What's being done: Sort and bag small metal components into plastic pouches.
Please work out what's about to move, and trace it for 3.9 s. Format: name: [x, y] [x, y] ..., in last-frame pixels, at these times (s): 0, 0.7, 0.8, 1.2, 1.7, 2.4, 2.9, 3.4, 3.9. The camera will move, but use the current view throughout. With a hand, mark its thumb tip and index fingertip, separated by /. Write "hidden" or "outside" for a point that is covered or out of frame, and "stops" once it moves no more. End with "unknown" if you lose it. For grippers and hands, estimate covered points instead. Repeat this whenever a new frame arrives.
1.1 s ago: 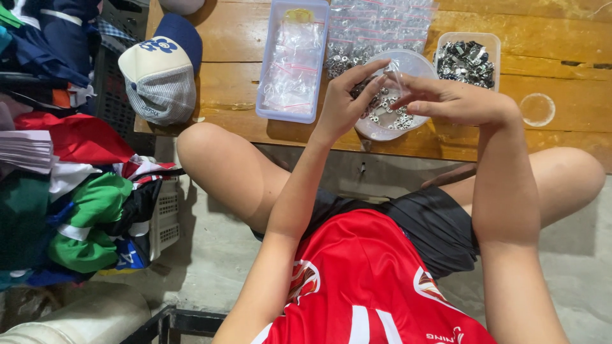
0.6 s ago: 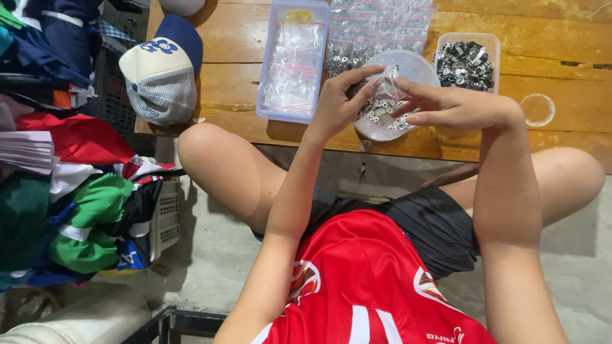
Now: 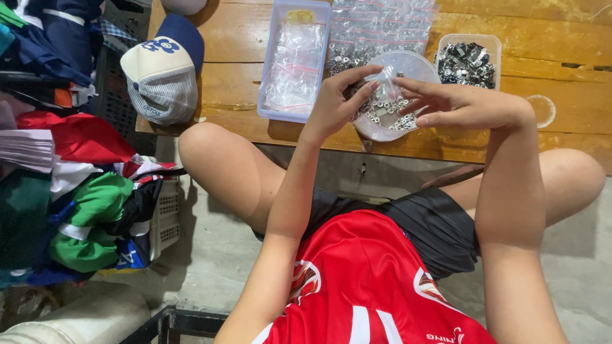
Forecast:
small clear zip pouch of metal parts: [385, 86] [391, 85] [387, 76] [404, 28] [333, 63] [332, 64] [338, 64] [344, 67] [344, 67]
left hand: [376, 85]/[383, 70] [383, 89]/[385, 79] [370, 80]/[373, 67] [326, 61]/[330, 55] [321, 62]/[325, 56] [344, 91]/[336, 73] [343, 86]/[340, 67] [326, 72]/[325, 50] [298, 97]/[292, 59]
right hand: [419, 124]/[389, 80] [396, 90]/[399, 89] [400, 70]/[403, 69] [411, 17]/[413, 19] [345, 53]/[339, 49] [348, 44]/[345, 51] [425, 28]/[422, 23] [511, 39]/[511, 35] [490, 49]/[491, 45]

